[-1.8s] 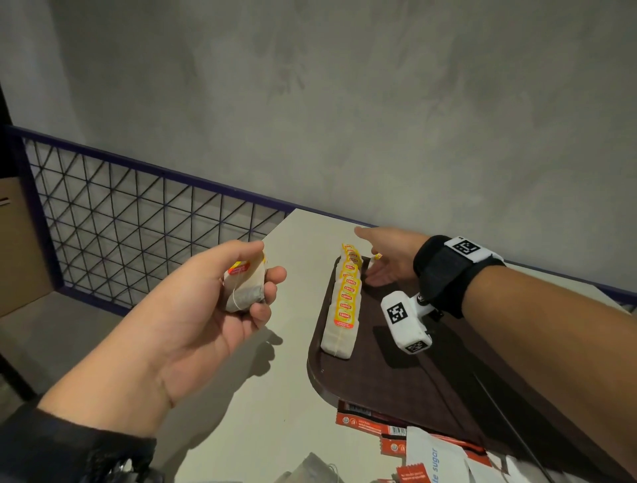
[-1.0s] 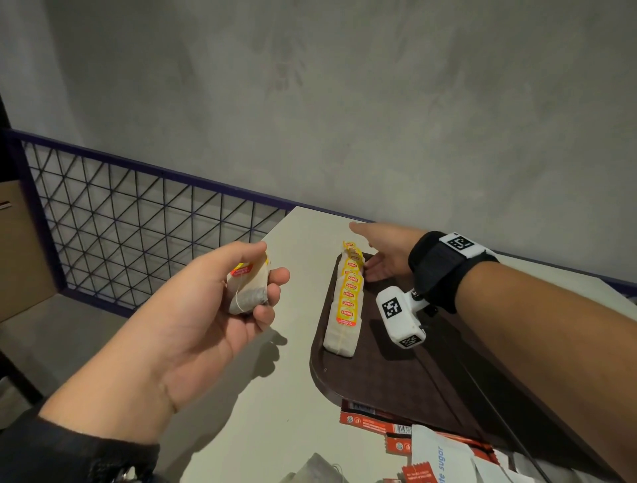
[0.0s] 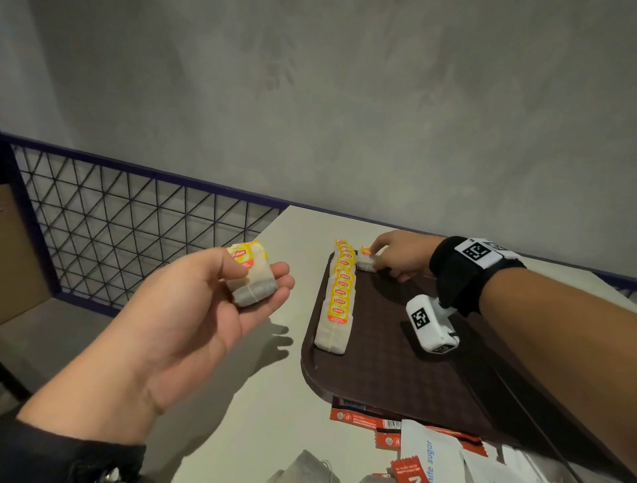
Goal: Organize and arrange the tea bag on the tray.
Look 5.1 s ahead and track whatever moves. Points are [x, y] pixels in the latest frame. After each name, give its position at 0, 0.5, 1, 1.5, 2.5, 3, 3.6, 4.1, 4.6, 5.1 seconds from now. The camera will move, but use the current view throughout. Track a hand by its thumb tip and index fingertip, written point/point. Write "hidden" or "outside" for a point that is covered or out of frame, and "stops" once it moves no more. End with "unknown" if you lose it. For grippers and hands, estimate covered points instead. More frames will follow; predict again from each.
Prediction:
tea bag with yellow tag: [365, 260] [371, 261] [378, 262] [386, 263] [386, 263] hidden hidden hidden hidden hidden
tea bag with yellow tag: [250, 274] [415, 305] [539, 334] [521, 347] [409, 263] [373, 267] [367, 262] [375, 264] hidden hidden
tea bag with yellow tag: hidden hidden [473, 305] [454, 321] [305, 279] [285, 289] [288, 287] [311, 282] [341, 267] [346, 274]
left hand: [246, 270]/[273, 257] [418, 314]/[431, 259] [527, 316]/[526, 293] [508, 329]/[506, 324] [335, 246]/[335, 245] [309, 256]/[309, 256] [312, 252]/[312, 254] [313, 282]/[329, 264] [332, 261]/[354, 259] [341, 258]/[365, 273]
right hand: [376, 264]/[370, 256] [454, 271]/[420, 276] [563, 310]/[568, 316] [532, 318]/[536, 317] [409, 260]/[417, 250] [380, 265]/[385, 257] [380, 270]/[380, 249] [365, 234]/[367, 234] [364, 263]/[365, 259] [373, 261]/[360, 260]

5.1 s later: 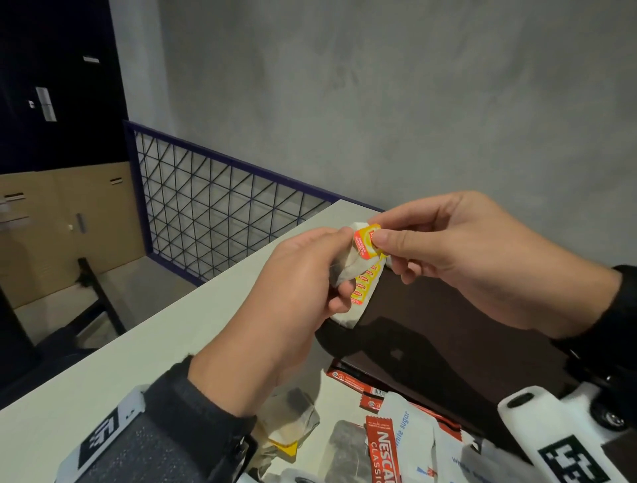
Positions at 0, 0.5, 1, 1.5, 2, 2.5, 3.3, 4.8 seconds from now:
tea bag with yellow tag: [355, 252] [358, 253] [362, 243] [396, 271] [397, 260] [399, 259] [402, 256] [402, 256]
left hand: [349, 235]/[369, 252] [353, 237]/[368, 245] [361, 242]/[364, 229] [309, 218]/[317, 215] [312, 225]/[319, 225] [315, 232]/[316, 227] [317, 231]/[316, 228] [294, 210]/[291, 220]
right hand: [374, 240]/[362, 237] [373, 236]/[361, 231] [378, 239]/[381, 243] [408, 266]/[410, 259] [411, 255]/[408, 247] [416, 251]/[418, 245] [417, 256]/[419, 255] [282, 432]/[303, 399]

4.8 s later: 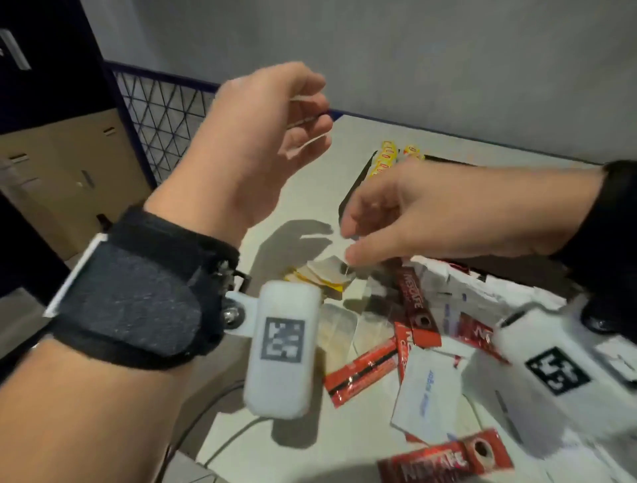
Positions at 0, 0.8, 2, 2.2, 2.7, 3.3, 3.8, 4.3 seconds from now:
tea bag with yellow tag: [331, 269] [344, 268] [509, 162] [496, 147] [437, 108] [484, 150] [494, 174] [484, 175]
left hand: [319, 84]/[319, 92] [310, 106]/[313, 108] [539, 128]/[532, 149] [507, 117]/[512, 128] [436, 70]/[459, 103] [501, 120]/[513, 142] [514, 132]/[523, 162] [484, 128]/[502, 150]
right hand: [336, 256]/[346, 243] [344, 252]/[333, 254] [511, 165]/[515, 120] [507, 157]/[517, 103] [448, 197]/[440, 173] [550, 108]/[513, 88] [531, 135]/[519, 101] [506, 128]/[511, 104]

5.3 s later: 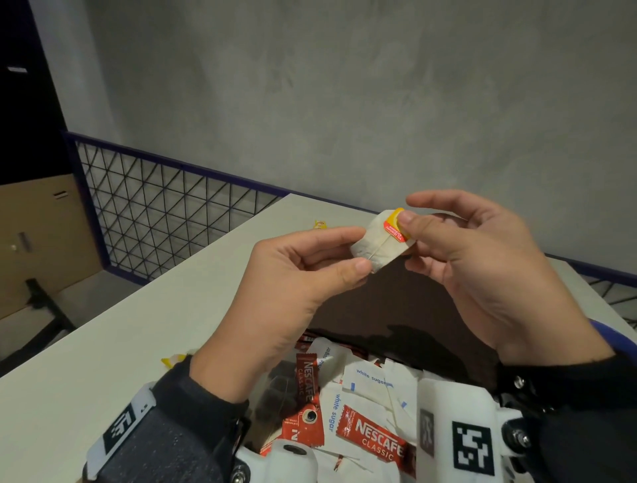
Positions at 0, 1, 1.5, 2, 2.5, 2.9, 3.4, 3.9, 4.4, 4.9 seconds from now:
tea bag with yellow tag: [381, 240] [365, 233] [369, 234] [373, 234] [363, 253] [357, 257] [367, 244] [365, 252] [360, 258] [345, 264]
left hand: [364, 273]/[366, 233] [357, 262]/[353, 246] [348, 260]/[352, 253] [348, 257]/[352, 242] [359, 260]/[346, 224] [347, 256]/[353, 244] [360, 260]/[356, 248] [355, 259]/[359, 253] [350, 255]/[362, 256] [350, 260]/[352, 250]
right hand: [400, 216]/[405, 201] [382, 220]/[382, 210] [392, 227]/[383, 211] [394, 228]/[380, 220] [373, 248]/[369, 238] [368, 238]/[373, 239] [372, 230]/[382, 221] [367, 232]/[381, 224] [358, 239]/[368, 233] [354, 240]/[358, 249]

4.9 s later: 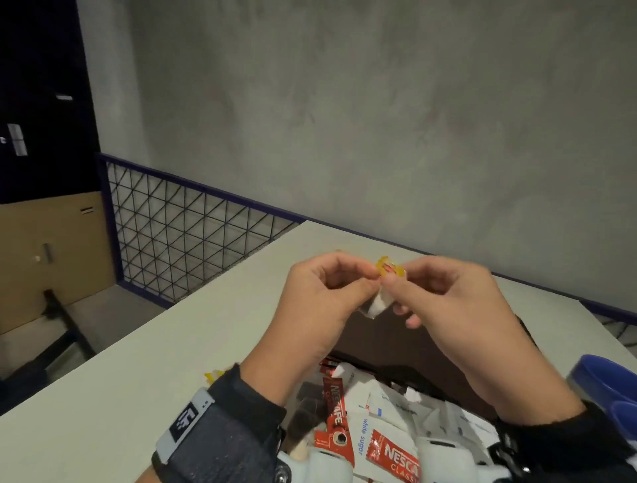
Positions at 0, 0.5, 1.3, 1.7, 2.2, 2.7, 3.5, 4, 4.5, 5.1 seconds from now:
tea bag with yellow tag: [379, 292] [380, 250] [346, 268] [348, 270] [320, 274] [320, 274] [320, 274] [320, 274] hidden hidden
tea bag with yellow tag: hidden hidden hidden hidden [230, 377] [235, 381] [233, 374] [268, 334] [387, 278] [390, 283]
left hand: [377, 287]/[381, 279] [261, 222]/[270, 210] [222, 206]/[220, 204] [229, 213]/[227, 212] [186, 205]/[184, 205] [194, 215]/[196, 216] [197, 217]/[199, 217] [234, 214]/[240, 218] [386, 261]/[395, 266] [391, 271]/[388, 265]
right hand: [384, 270]/[386, 278] [375, 243]/[385, 246] [354, 277]/[355, 269] [352, 267]/[355, 264] [228, 377]/[249, 344] [244, 383]/[241, 376] [221, 371]/[238, 378] [277, 326]/[274, 334] [394, 262]/[388, 266] [392, 265]/[396, 270]

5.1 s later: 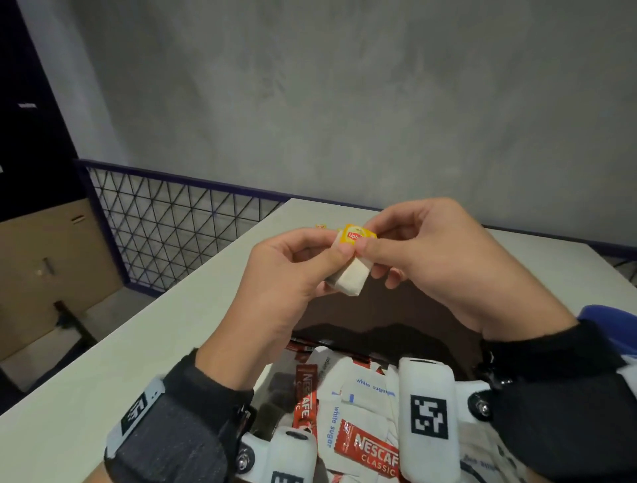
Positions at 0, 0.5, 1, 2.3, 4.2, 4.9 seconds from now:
tea bag with yellow tag: [351, 262] [346, 255] [342, 257] [339, 255] [341, 249] hidden
left hand: [349, 248]/[349, 241] [326, 243]/[335, 237] [326, 247]/[333, 238] [235, 214]/[239, 214] unknown
right hand: [351, 242]/[357, 246] [348, 236]/[350, 235] [343, 237]/[349, 244] [339, 255]/[342, 248] unknown

